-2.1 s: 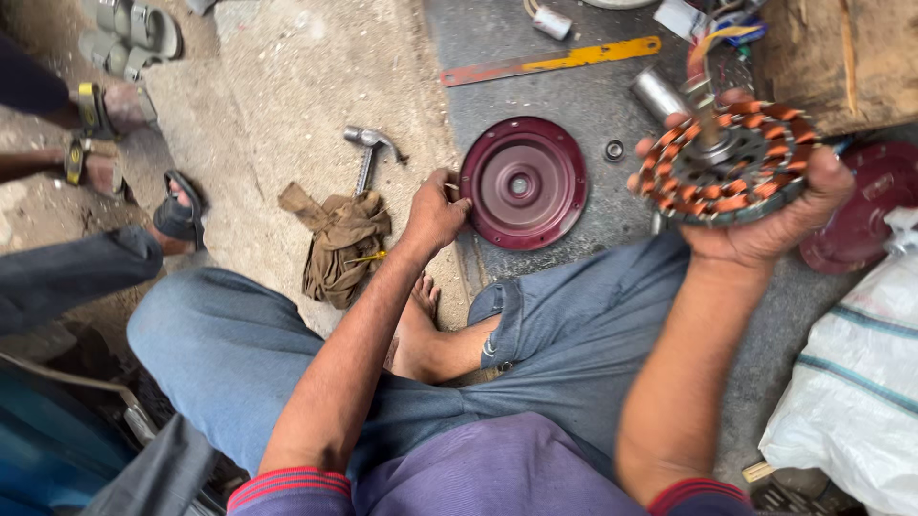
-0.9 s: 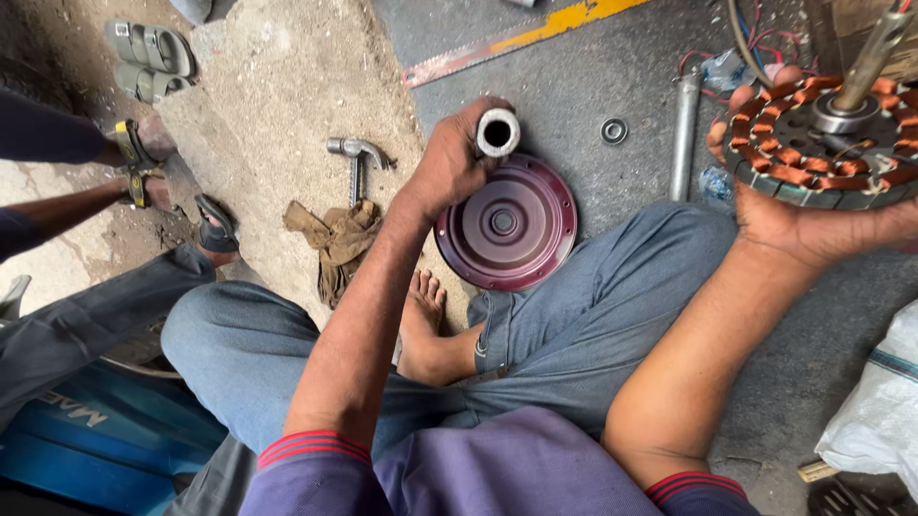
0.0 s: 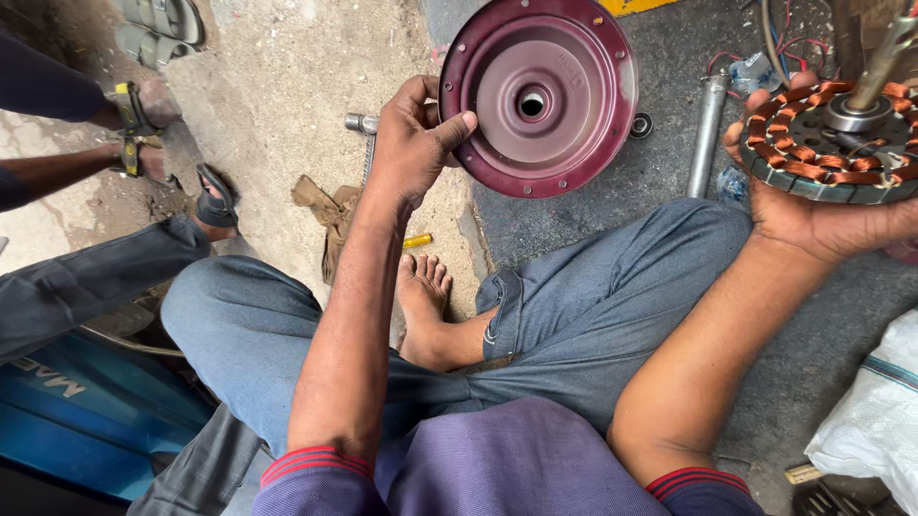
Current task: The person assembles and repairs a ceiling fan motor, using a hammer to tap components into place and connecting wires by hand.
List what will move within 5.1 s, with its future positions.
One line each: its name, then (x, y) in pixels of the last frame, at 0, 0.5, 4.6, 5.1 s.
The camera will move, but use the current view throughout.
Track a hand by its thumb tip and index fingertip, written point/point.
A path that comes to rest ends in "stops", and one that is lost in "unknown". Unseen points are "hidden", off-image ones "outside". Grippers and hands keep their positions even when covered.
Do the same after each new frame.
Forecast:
copper-wound fan stator: (839, 140) (825, 138) hidden (669, 35)
maroon fan motor cover: (536, 100) (532, 100) (576, 89) (576, 89)
left hand: (473, 114)/(460, 95) (462, 111)/(434, 83) unknown
right hand: outside/(845, 106) (914, 193)/(830, 84) unknown

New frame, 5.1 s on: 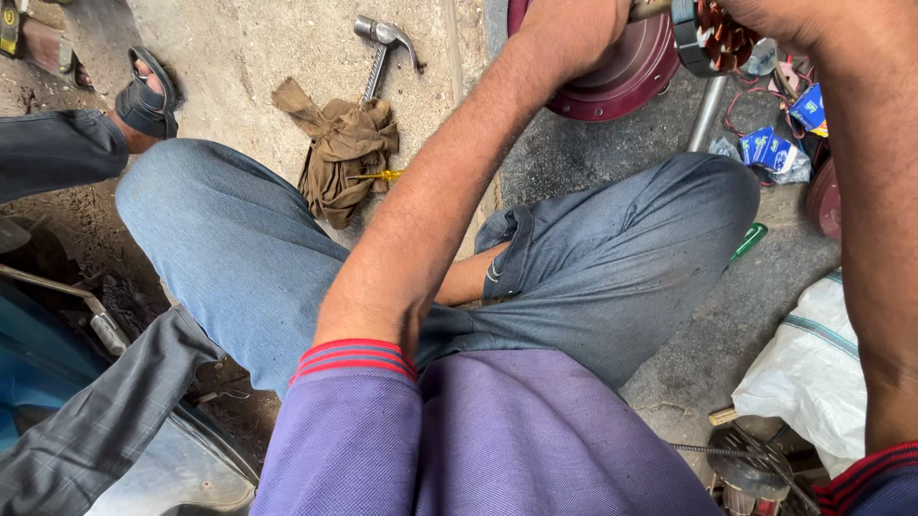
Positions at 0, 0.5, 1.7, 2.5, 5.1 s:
copper-wound fan stator: (713, 34) (704, 33) (702, 54) (622, 11) hidden
maroon fan motor cover: (617, 64) (617, 64) (625, 54) (595, 56) (583, 75)

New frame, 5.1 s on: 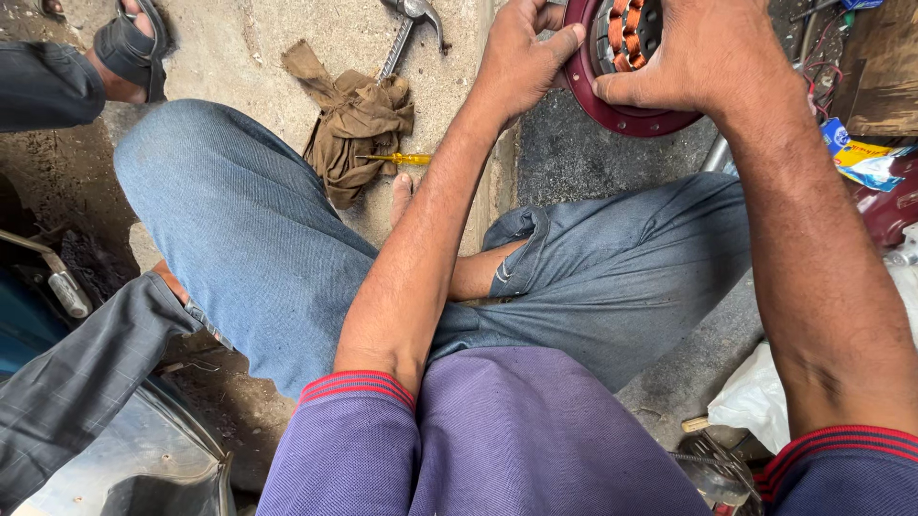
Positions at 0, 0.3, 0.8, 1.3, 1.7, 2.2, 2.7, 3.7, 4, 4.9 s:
copper-wound fan stator: hidden hidden hidden (650, 34) (680, 22) stops
maroon fan motor cover: (624, 79) (624, 75) (621, 79) (664, 34) stops
long thin metal pipe: (716, 153) (716, 153) (716, 153) (716, 153) (716, 153) (716, 153) (774, 144) outside outside outside
brown cloth rag: (353, 126) (353, 126) (353, 126) (353, 126) (353, 126) (353, 126) (353, 126) (350, 109) (356, 109) outside
left hand: (574, 29)/outside (573, 31)/outside (572, 35)/outside outside (409, 14)/outside outside outside (379, 64)/(373, 64) (391, 65)/(378, 60) outside

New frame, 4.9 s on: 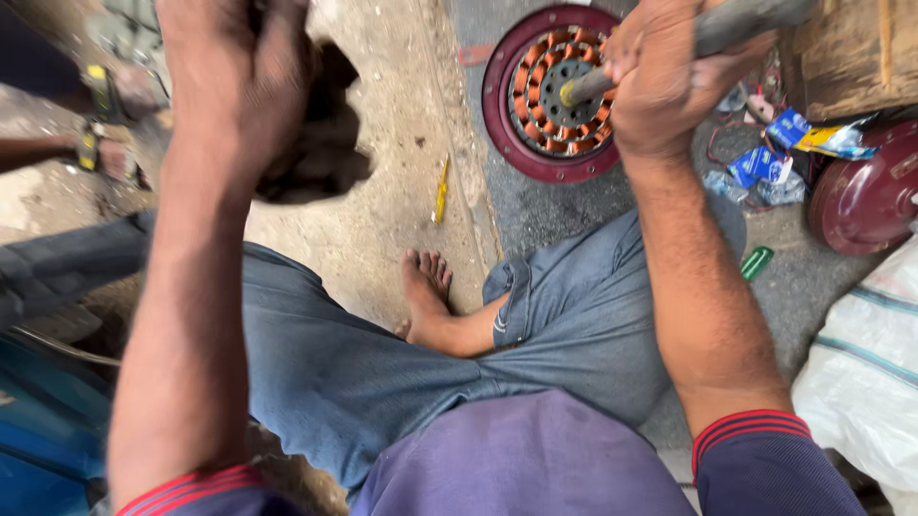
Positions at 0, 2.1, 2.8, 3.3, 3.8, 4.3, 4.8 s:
maroon fan motor cover: (562, 96) (562, 96) (562, 96) (562, 96) (562, 96) (555, 126) (557, 122)
long thin metal pipe: (688, 40) (647, 22) (638, 25) (590, 66) (642, 65) (631, 73) (599, 84)
steel claw hammer: hidden hidden hidden (336, 149) (364, 162) (364, 179) (364, 179)
brown cloth rag: (316, 129) hidden hidden (367, 221) (337, 190) (352, 203) (352, 203)
right hand: outside/(686, 2) (608, 10)/(627, 14) (612, 21)/(633, 9) outside/(598, 44) (749, 5)/(717, 37) (729, 30)/(711, 64) (726, 32)/(701, 60)

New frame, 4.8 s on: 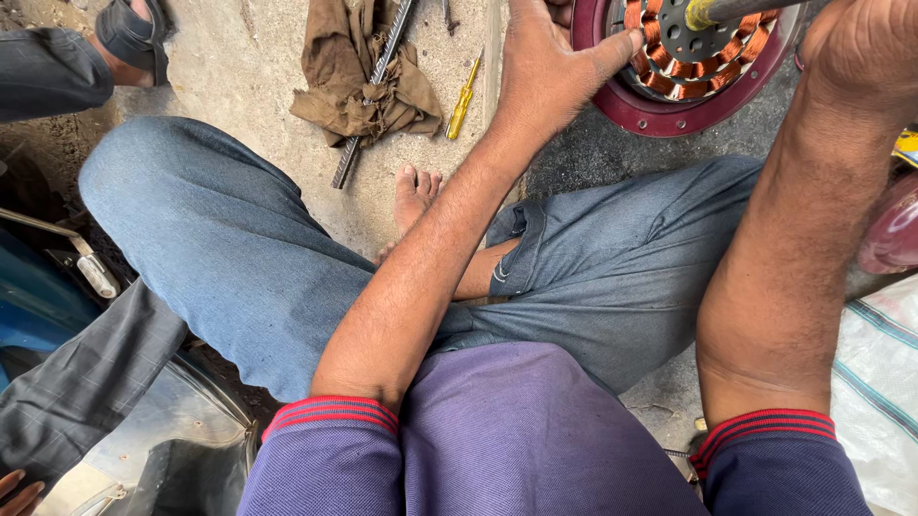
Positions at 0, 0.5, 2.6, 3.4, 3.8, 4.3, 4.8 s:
copper-wound fan stator: (696, 32) (696, 32) (669, 14) (675, 15) (671, 16) (672, 21) (703, 13)
maroon fan motor cover: (680, 50) (695, 45) (666, 26) (645, 37) (643, 41) (664, 26) outside
long thin metal pipe: (739, 6) outside outside (452, 59) (406, 120) stops
steel claw hammer: (384, 64) (384, 64) (384, 64) (384, 64) (384, 64) (384, 64) (399, 24)
brown cloth rag: (359, 79) (359, 79) (359, 79) (359, 79) (359, 79) (359, 79) (337, 52)
left hand: (633, 34)/outside (663, 113)/outside outside (457, 63)/(444, 54) outside/(585, 20) outside (383, 37)/(381, 34)
right hand: outside/(871, 6) outside (610, 82)/outside (637, 91)/outside (654, 91)/outside outside (632, 111)/outside

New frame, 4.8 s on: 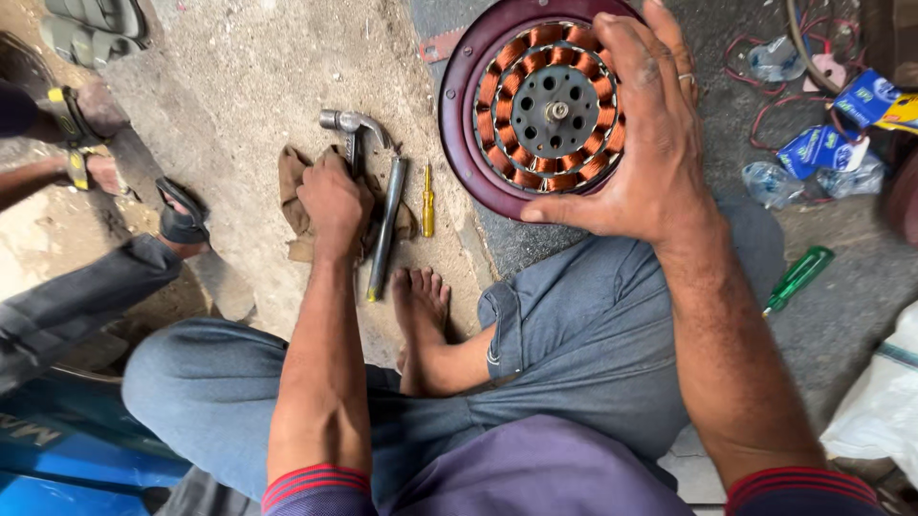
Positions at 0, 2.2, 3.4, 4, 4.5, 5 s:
copper-wound fan stator: (552, 109) (560, 119) (534, 108) (545, 84) (529, 82) (530, 96)
maroon fan motor cover: (542, 109) (536, 128) (522, 116) (529, 92) (519, 91) (523, 101)
steel claw hammer: (351, 155) (472, 168) (486, 180) (489, 161) (451, 167) (443, 173)
brown cloth rag: (308, 201) (488, 252) (399, 143) (375, 145) (371, 156) (376, 155)
left hand: (342, 172)/(340, 169) (487, 205)/(543, 125) (509, 200)/(564, 122) (494, 180)/(561, 96) (497, 181)/(566, 96) (478, 159)/(547, 79)
right hand: (524, 214)/(611, 34) (533, 177)/(607, 51) (527, 159)/(591, 40) (525, 158)/(579, 36) (515, 151)/(580, 7) (515, 156)/(591, 6)

